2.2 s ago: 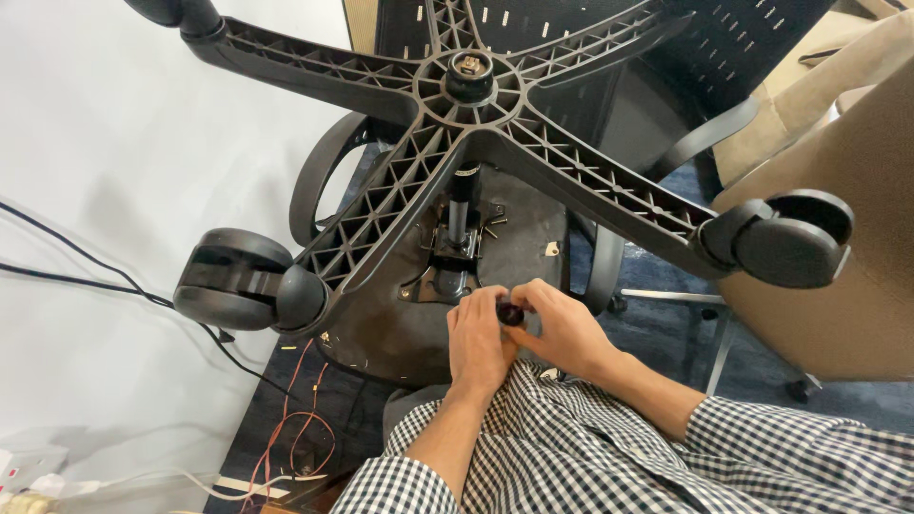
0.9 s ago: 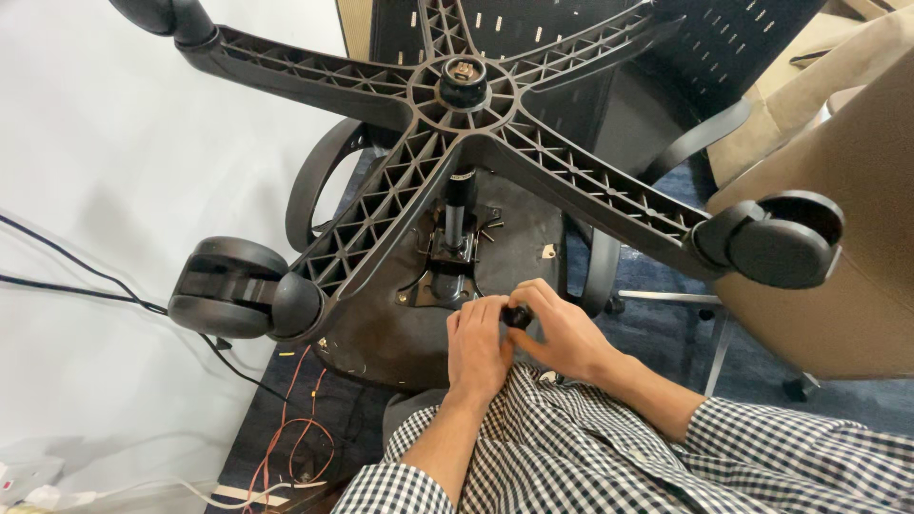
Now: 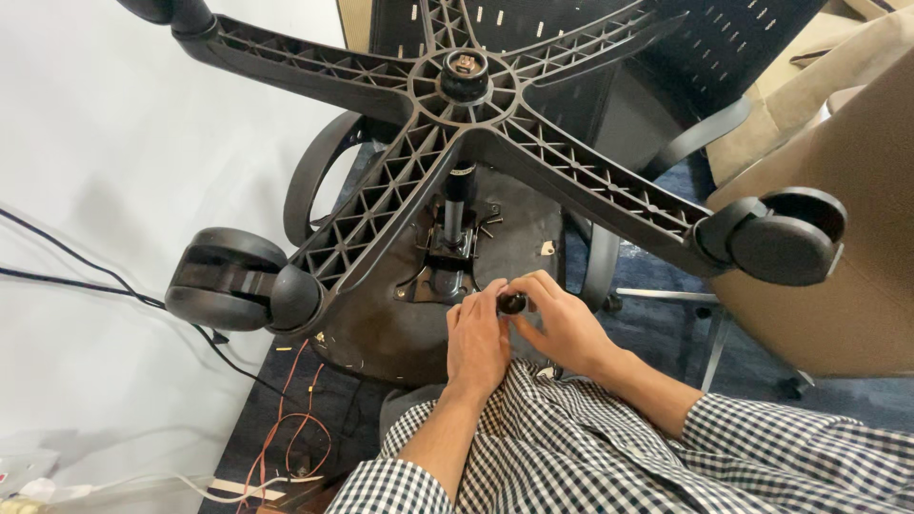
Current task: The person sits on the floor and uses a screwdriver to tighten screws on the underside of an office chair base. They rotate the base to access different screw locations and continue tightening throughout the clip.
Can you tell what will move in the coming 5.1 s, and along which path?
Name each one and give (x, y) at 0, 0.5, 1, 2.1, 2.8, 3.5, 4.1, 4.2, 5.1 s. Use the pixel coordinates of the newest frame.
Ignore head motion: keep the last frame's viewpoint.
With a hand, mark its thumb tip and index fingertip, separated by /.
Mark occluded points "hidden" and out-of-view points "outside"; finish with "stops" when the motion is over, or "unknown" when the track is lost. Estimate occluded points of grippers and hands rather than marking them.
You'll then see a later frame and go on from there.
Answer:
black-handled screwdriver: (511, 303) (511, 315) (516, 318) (513, 310) (517, 321) (517, 312) stops
left hand: (503, 321)/(502, 280) (502, 338)/(498, 290) (509, 341)/(506, 304) (505, 325)/(509, 287) (502, 342)/(503, 301) (513, 338)/(510, 295) (506, 328)/(511, 293) (508, 327)/(511, 290) (507, 337)/(506, 294)
right hand: (515, 325)/(509, 290) (511, 333)/(515, 301) (510, 335)/(522, 304) (513, 331)/(510, 297) (511, 343)/(515, 305) (513, 330)/(519, 299) (516, 335)/(514, 298) (520, 331)/(518, 295) (513, 327)/(525, 299)

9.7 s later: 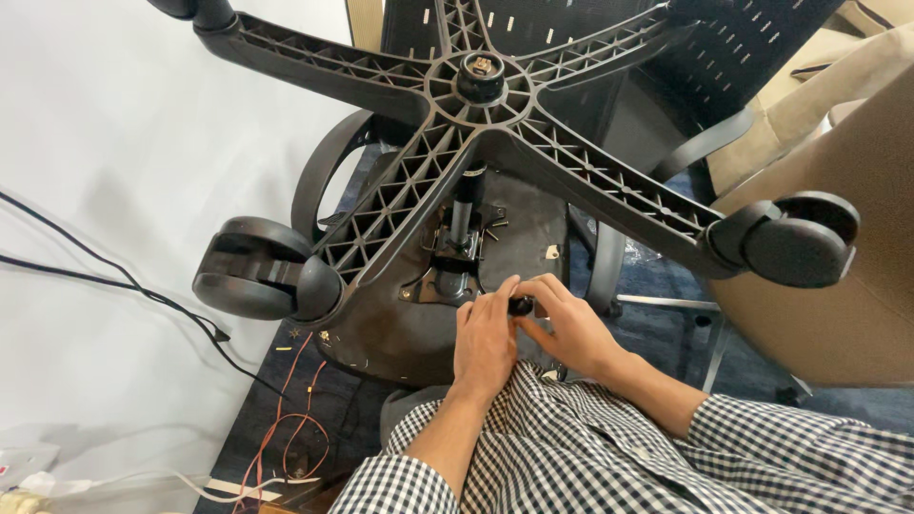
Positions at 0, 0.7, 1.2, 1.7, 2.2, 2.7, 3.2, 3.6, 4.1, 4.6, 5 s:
left hand: (511, 323)/(514, 276) (509, 331)/(516, 288) (512, 325)/(511, 285) (514, 330)/(516, 289) (514, 335)/(517, 295) (510, 330)/(512, 289) (503, 329)/(508, 296) (512, 331)/(512, 294) (526, 322)/(521, 284) (531, 316)/(527, 283) (533, 318)/(533, 284)
right hand: (518, 327)/(517, 293) (520, 330)/(523, 291) (523, 330)/(517, 295) (517, 328)/(523, 296) (526, 331)/(524, 301) (515, 325)/(515, 295) (507, 328)/(509, 297) (514, 326)/(509, 293) (526, 314)/(525, 283) (531, 308)/(546, 286) (531, 312)/(544, 286)

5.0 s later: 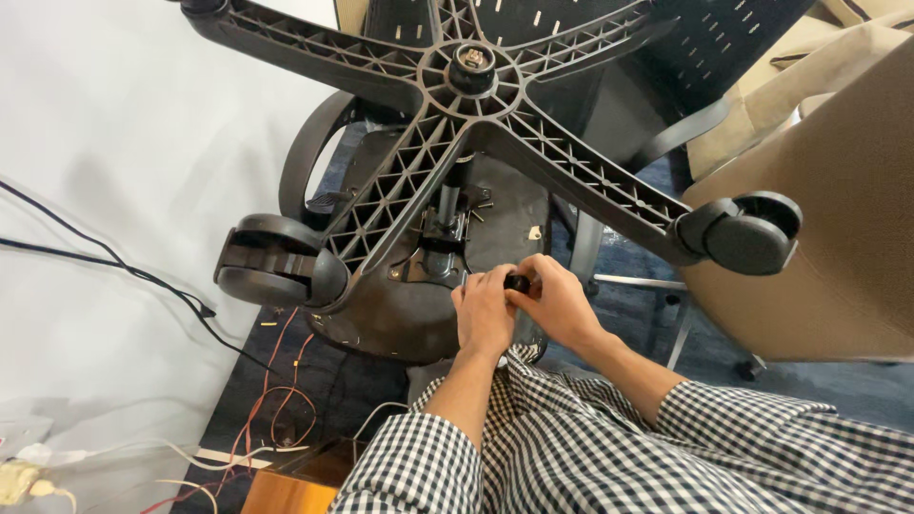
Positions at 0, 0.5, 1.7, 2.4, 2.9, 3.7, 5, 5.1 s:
black-handled screwdriver: (516, 283) (504, 280) (500, 245) (489, 253) (489, 246) (489, 253) (495, 266) (493, 264)
left hand: (512, 302)/(512, 269) (496, 304)/(496, 269) (493, 268)/(492, 237) (494, 271)/(481, 242) (486, 264)/(483, 240) (484, 269)/(479, 234) (492, 286)/(489, 255) (487, 284)/(490, 252)
right hand: (510, 296)/(523, 271) (495, 292)/(513, 267) (497, 257)/(510, 234) (487, 265)/(487, 238) (488, 260)/(486, 235) (479, 270)/(490, 237) (484, 278)/(508, 257) (483, 278)/(500, 248)

